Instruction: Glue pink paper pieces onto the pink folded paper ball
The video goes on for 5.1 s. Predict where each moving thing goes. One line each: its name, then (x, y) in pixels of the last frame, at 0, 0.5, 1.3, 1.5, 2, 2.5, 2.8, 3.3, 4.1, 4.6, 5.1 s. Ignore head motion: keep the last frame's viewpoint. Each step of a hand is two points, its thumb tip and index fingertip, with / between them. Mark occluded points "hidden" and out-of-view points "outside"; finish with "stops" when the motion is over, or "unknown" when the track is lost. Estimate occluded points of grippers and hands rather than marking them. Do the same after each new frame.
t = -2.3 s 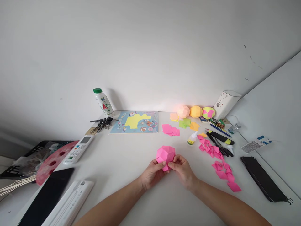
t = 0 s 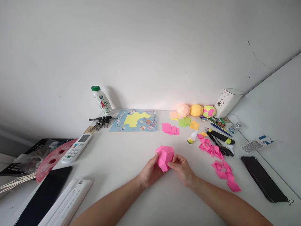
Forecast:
left hand: (157, 151)/(169, 154) (163, 158)/(168, 158) (164, 159)/(169, 158) (165, 159)/(170, 158) (165, 160)/(170, 159) (166, 160)/(170, 159) (164, 159)/(169, 159) stops

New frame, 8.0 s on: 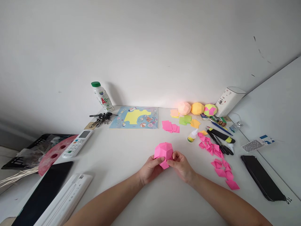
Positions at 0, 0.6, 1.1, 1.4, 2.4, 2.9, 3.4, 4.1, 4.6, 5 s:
pink folded paper ball: (164, 153) (163, 152) (163, 152) (163, 154) (167, 154) (165, 154) (166, 159) (167, 159) (169, 165) (168, 174)
small glue bottle with yellow label: (193, 136) (193, 136) (193, 136) (193, 136) (193, 136) (193, 136) (193, 136) (192, 135) (187, 139) (174, 153)
left hand: (165, 157)/(170, 155) (163, 157)/(167, 157) (163, 155)/(166, 157) (163, 156)/(167, 155) (161, 153)/(170, 158) (163, 155)/(166, 161) (164, 157)/(164, 162) (167, 164)/(166, 161) (167, 162)/(168, 164) (168, 161)/(170, 161)
right hand: (169, 162)/(176, 160) (168, 162)/(175, 160) (169, 161)/(175, 157) (170, 159)/(176, 157) (177, 157)/(176, 152) (174, 156)/(174, 153) (173, 163)/(173, 164) (188, 140)/(196, 131) (183, 145)/(184, 138) (172, 162)/(170, 152)

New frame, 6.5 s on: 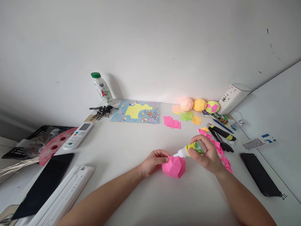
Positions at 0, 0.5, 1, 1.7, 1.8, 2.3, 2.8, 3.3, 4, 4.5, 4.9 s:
small glue bottle with yellow label: (190, 150) (185, 153) (185, 153) (185, 153) (185, 153) (185, 153) (185, 153) (185, 150) (182, 147) stops
right hand: (189, 149)/(191, 144) (183, 153)/(185, 147) (184, 150)/(186, 147) (183, 151)/(186, 147) (184, 151)/(186, 147) (184, 150)/(187, 147) (184, 150)/(187, 146) (184, 145)/(187, 143) (183, 142)/(184, 140) (182, 142)/(182, 141) (182, 143)/(182, 142)

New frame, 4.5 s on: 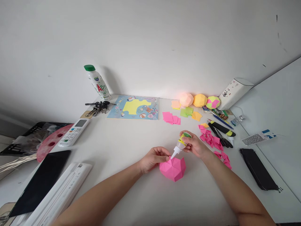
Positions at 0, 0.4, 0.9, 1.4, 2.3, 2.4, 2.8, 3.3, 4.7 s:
small glue bottle with yellow label: (181, 144) (181, 145) (180, 145) (181, 147) (180, 144) (180, 145) (179, 147) (185, 137) (185, 132)
right hand: (182, 138)/(182, 137) (182, 139)/(182, 138) (181, 138)/(181, 137) (180, 141)/(179, 140) (181, 138)/(180, 137) (180, 138)/(180, 138) (180, 140)/(179, 139) (189, 131)/(185, 133) (174, 162)/(171, 161)

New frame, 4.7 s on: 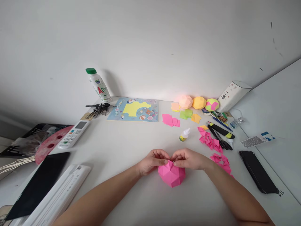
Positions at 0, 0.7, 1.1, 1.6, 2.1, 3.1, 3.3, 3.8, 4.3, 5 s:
right hand: (173, 164)/(170, 164) (176, 166)/(172, 161) (175, 165)/(171, 164) (175, 167)/(174, 165) (176, 166)/(173, 166) (173, 163)/(173, 163) (172, 162)/(172, 160) (174, 165)/(176, 158) stops

